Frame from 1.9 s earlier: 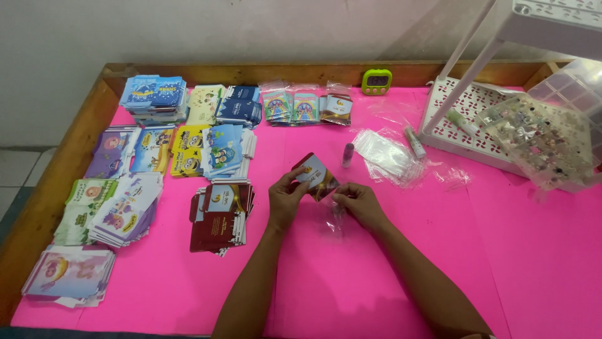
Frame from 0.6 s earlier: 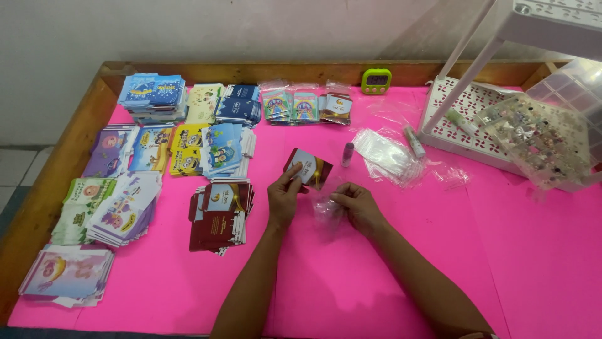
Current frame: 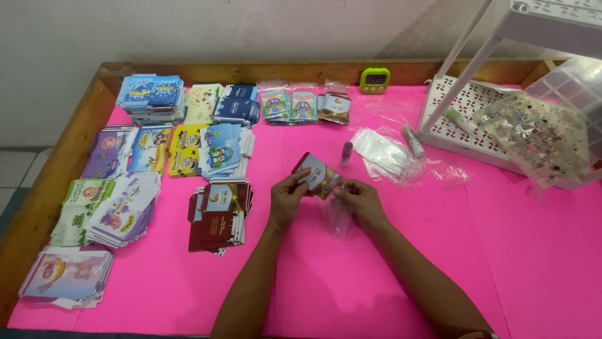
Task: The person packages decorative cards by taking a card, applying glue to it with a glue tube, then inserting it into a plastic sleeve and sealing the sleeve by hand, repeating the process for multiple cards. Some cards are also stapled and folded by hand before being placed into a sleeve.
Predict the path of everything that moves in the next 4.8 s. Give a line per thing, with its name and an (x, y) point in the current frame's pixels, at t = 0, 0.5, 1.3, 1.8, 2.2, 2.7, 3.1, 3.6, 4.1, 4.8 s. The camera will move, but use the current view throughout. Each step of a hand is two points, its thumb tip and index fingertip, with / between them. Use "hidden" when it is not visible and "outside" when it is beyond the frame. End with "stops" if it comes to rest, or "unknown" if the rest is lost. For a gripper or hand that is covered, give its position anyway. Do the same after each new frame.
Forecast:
maroon and gold card envelope: (317, 176) (322, 190) (327, 199) (331, 202) (335, 209) (339, 217) (338, 217) (338, 217) (332, 211) (327, 199)
clear plastic sleeve: (338, 212) (337, 221) (339, 221) (339, 219) (338, 216) (340, 218) (338, 216) (338, 215) (331, 209) (324, 195)
left hand: (307, 183)/(309, 169) (312, 189)/(315, 169) (308, 187)/(319, 179) (312, 187)/(318, 181) (324, 197)/(325, 188) (326, 200)/(326, 192) (326, 201)/(327, 195) (326, 203)/(327, 197) (323, 197)/(323, 192) (314, 185)/(308, 166)
right hand: (333, 192)/(337, 184) (330, 201)/(332, 189) (333, 209)/(332, 195) (332, 211)/(330, 193) (330, 206)/(334, 176) (331, 205)/(335, 188) (332, 204)/(336, 179) (333, 201)/(340, 173) (331, 201)/(333, 178) (335, 194)/(334, 185)

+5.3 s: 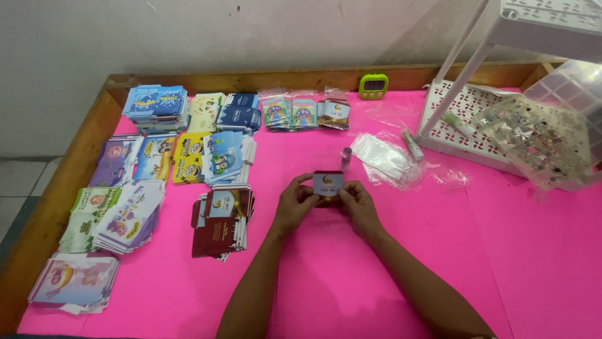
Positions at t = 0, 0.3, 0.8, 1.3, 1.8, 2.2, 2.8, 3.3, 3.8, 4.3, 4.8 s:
maroon and gold card envelope: (328, 189) (299, 156) (305, 125) (332, 110) (341, 111) (338, 108) (338, 110) (335, 110) stops
clear plastic sleeve: (328, 186) (298, 153) (305, 122) (333, 103) (341, 105) (338, 102) (338, 103) (336, 103) (333, 108) stops
left hand: (320, 198)/(316, 175) (293, 168)/(279, 151) (297, 136)/(289, 120) (324, 109)/(324, 102) (333, 136)/(358, 118) (339, 124)/(346, 119) (351, 128)/(356, 118) (351, 126)/(355, 114) (311, 157)/(314, 143) (246, 201)/(244, 188) (242, 209)/(238, 199)
right hand: (339, 191)/(340, 190) (325, 213)/(329, 220) (316, 255)/(322, 249) (318, 251)/(319, 246) (316, 249)/(318, 244) (317, 250)/(319, 246) (318, 248)/(318, 245) (317, 250)/(316, 246) (313, 239)/(312, 239) (342, 193)/(348, 181) (339, 173)/(363, 152)

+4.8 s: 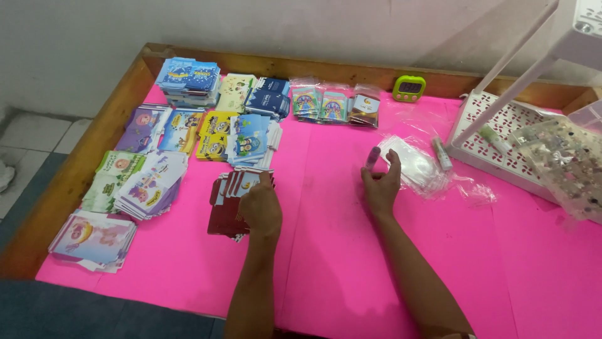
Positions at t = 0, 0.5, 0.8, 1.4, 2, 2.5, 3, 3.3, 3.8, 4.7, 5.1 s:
maroon and gold card envelope: (243, 201) (335, 216) (335, 206) (331, 204) (325, 209) (322, 207) stops
purple glue stick: (373, 158) (371, 159) (367, 159) (368, 170) (330, 179) (320, 178) (338, 171) (357, 161) (350, 169) (357, 198) (362, 206)
left hand: (266, 193)/(264, 183) (326, 195)/(330, 177) (331, 182)/(336, 175) (310, 182)/(315, 163) (311, 193)/(314, 160) (311, 193)/(314, 160) (311, 192)/(317, 163) (312, 190)/(318, 165) (319, 190)/(320, 169) (318, 189)/(321, 175) (319, 188)/(321, 175)
right hand: (365, 170)/(392, 152) (371, 154)/(376, 151) (362, 162)/(368, 152) (362, 170)/(377, 157) (325, 185)/(332, 167) (319, 184)/(320, 164) (335, 178)/(335, 158) (349, 166)/(357, 147) (344, 178)/(350, 158) (355, 209)/(356, 196) (362, 213)/(363, 202)

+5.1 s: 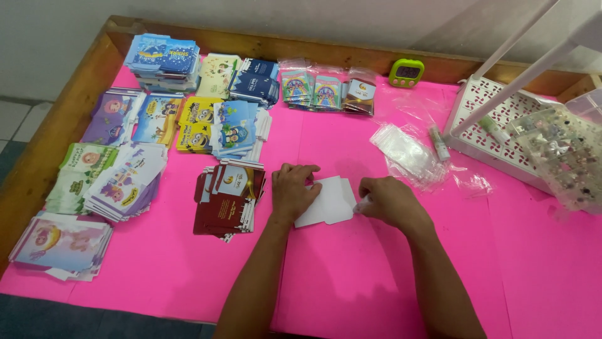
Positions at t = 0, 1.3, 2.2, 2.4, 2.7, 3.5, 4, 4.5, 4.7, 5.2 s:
purple glue stick: (363, 204) (358, 161) stops
left hand: (316, 184)/(318, 170) (329, 190)/(332, 186) (329, 192)/(340, 184) (330, 191)/(340, 184) (331, 190)/(338, 187) (325, 186)/(331, 182) (321, 184)/(324, 185) (313, 185)/(295, 184) (315, 182)/(297, 177) (300, 185)/(300, 173)
right hand: (363, 211)/(363, 199) (351, 171)/(363, 152) (358, 184)/(357, 176) (354, 186)/(353, 177) (347, 191)/(344, 177) (343, 213)/(337, 193) (336, 209)/(332, 183) (334, 205)/(330, 186) (338, 205)/(326, 184) (338, 206)/(325, 184)

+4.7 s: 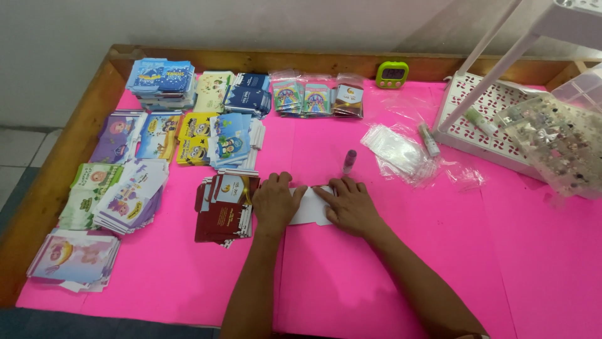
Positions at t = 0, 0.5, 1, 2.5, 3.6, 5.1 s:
maroon and gold card envelope: (309, 204) (309, 205) (312, 205) (326, 206) (321, 210) (318, 190)
left hand: (305, 186)/(288, 183) (290, 190)/(290, 178) (307, 185)/(292, 190) (314, 210)/(319, 175) (312, 191)/(313, 177) (311, 191)/(317, 184)
right hand: (329, 207)/(317, 188) (329, 208)/(316, 188) (328, 208)/(316, 190) (332, 201)/(327, 193) (331, 203)/(327, 180) (402, 163)/(405, 163)

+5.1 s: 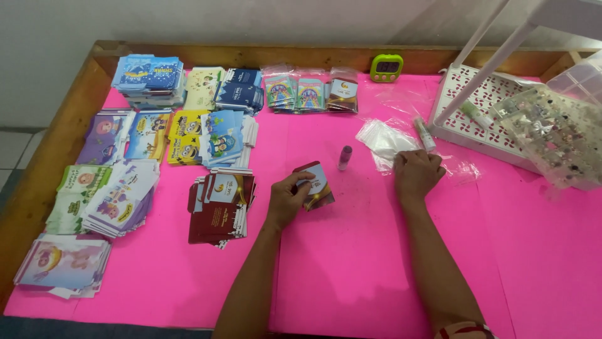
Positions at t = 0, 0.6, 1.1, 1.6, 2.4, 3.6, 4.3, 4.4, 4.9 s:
maroon and gold card envelope: (314, 186) (305, 184) (305, 179) (295, 164) (305, 166) (301, 165) (310, 165) (308, 164) (300, 165)
clear plastic sleeve: (395, 151) (322, 187) (320, 196) (319, 210) (320, 218) (326, 217) (330, 216) (332, 214) (324, 208)
left hand: (307, 187)/(313, 179) (297, 174)/(310, 179) (310, 182)/(309, 179) (284, 169)/(292, 157) (314, 191)/(302, 159) (312, 185)/(298, 159) (323, 193)/(305, 159) (319, 190)/(302, 158) (297, 176)/(297, 159)
right hand: (399, 156)/(401, 156) (325, 193)/(323, 192) (328, 187)/(341, 165) (321, 191)/(321, 190) (318, 197)/(321, 192) (320, 198)/(324, 187) (325, 188)/(310, 197) (323, 195)/(318, 190) (325, 191)/(329, 175)

